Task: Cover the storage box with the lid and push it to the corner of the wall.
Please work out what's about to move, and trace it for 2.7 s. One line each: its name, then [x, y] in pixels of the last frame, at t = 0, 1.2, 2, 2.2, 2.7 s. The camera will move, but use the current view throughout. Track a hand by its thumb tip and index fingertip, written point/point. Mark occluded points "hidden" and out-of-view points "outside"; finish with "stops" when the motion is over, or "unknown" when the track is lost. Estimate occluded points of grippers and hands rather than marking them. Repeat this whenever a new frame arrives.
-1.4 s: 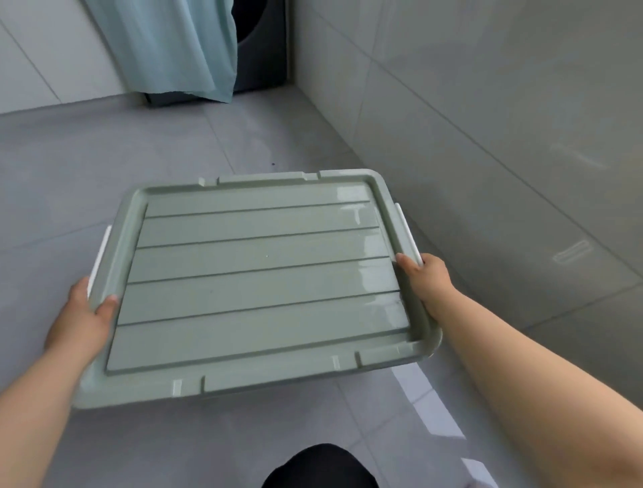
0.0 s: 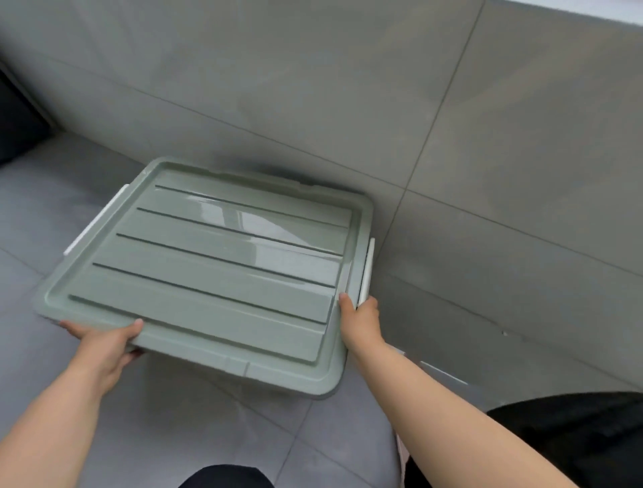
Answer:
green lidded storage box: [219, 264] [261, 254] stops
left hand: [139, 323]/[97, 311] [174, 281]/[161, 280] [193, 293]/[166, 290] [194, 302]/[164, 299] [192, 300]/[167, 297]
right hand: [347, 290]/[369, 294] [361, 291]/[374, 296] [355, 290]/[375, 297] [356, 292]/[376, 299] [353, 307]/[363, 309]

